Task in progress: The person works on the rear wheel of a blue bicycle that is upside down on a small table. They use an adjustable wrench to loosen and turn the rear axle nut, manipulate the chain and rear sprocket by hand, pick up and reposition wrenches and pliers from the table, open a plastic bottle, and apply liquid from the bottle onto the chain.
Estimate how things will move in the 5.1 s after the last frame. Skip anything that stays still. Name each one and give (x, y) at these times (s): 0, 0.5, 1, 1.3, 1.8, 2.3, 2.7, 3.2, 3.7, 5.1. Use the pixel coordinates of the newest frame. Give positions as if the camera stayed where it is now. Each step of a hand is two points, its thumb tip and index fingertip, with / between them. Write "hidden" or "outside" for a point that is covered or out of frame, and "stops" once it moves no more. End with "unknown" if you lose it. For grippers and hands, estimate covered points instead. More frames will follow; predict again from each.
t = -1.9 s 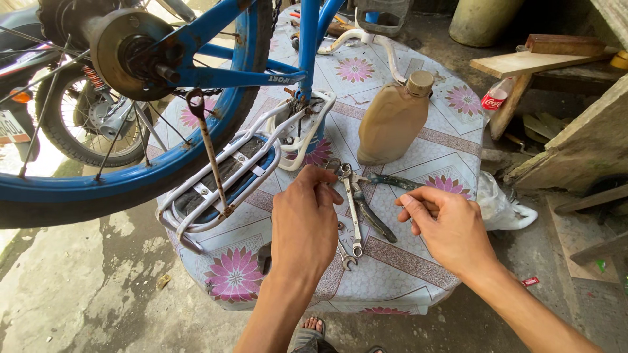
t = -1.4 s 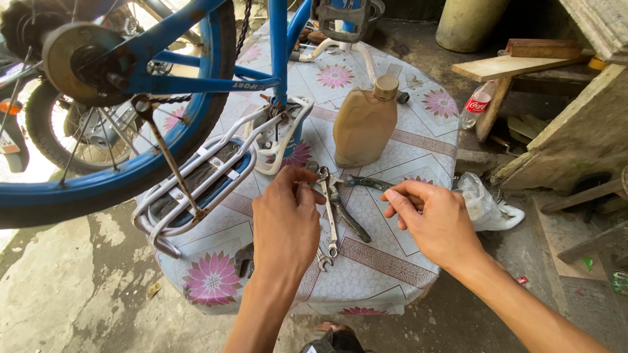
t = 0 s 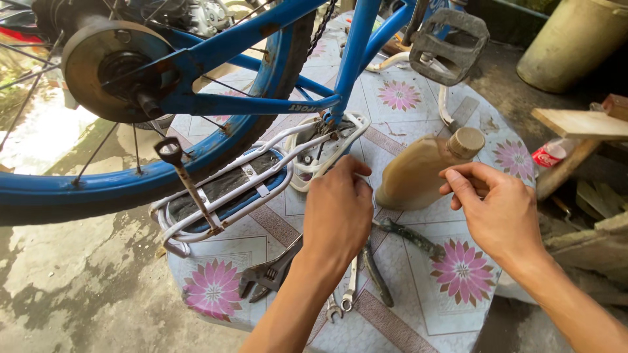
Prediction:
brown plastic oil bottle: (422, 174) (435, 166) (433, 155) (423, 159) (405, 203) (376, 228) (336, 255) (261, 295) (233, 318) outside
left hand: (356, 180)/(365, 173) (428, 160)/(413, 138) (433, 156)/(414, 141) (431, 158)/(406, 148) (377, 204)/(375, 185) (343, 231)/(342, 214) (284, 262)/(280, 245) (192, 300)/(178, 286) (159, 343)/(154, 312) outside
right hand: (450, 174)/(444, 173) (477, 137)/(471, 139) (490, 133)/(482, 134) (479, 140)/(470, 138) (448, 175)/(437, 157) (412, 219)/(403, 191) (351, 256)/(344, 215) (242, 302)/(250, 255) (192, 336)/(211, 293) outside

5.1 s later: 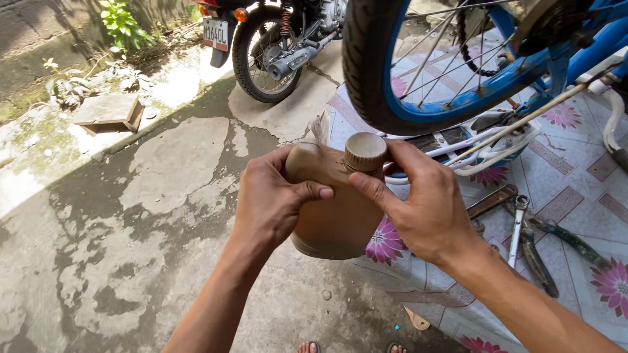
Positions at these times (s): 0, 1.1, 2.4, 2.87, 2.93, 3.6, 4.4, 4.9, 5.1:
brown plastic oil bottle: (338, 203) (273, 134) (296, 76) (324, 70) (328, 71) (355, 65) (387, 70) (405, 65) (412, 65)
left hand: (331, 192)/(327, 167) (262, 118)/(260, 93) (281, 45)/(276, 31) (313, 39)/(309, 23) (317, 39)/(312, 23) (341, 29)/(339, 16) (380, 33)/(373, 23) (399, 24)/(395, 15) (405, 24)/(401, 16)
right hand: (353, 178)/(367, 154) (327, 147)/(331, 136) (302, 74)/(311, 63) (317, 69)/(324, 60) (319, 66)/(326, 58) (343, 36)/(353, 34) (375, 32)/(383, 36) (390, 11)/(397, 16) (389, 5)/(397, 10)

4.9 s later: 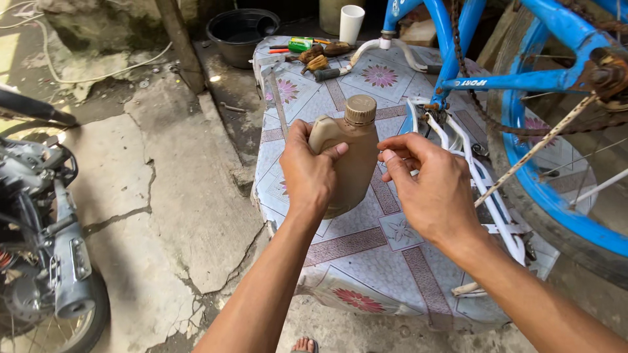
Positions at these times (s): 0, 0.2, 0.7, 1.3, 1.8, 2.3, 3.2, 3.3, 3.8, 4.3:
left hand: (345, 144)/(321, 139) (334, 136)/(310, 130) (332, 128)/(312, 124) (342, 137)/(325, 133) (325, 125)/(335, 108) (335, 29)/(348, 35) outside outside outside outside
right hand: (385, 154)/(383, 147) (357, 145)/(359, 139) (365, 121)/(366, 119) (378, 101)/(377, 101) (385, 91)/(385, 91) (409, 15)/(414, 18) outside outside outside outside

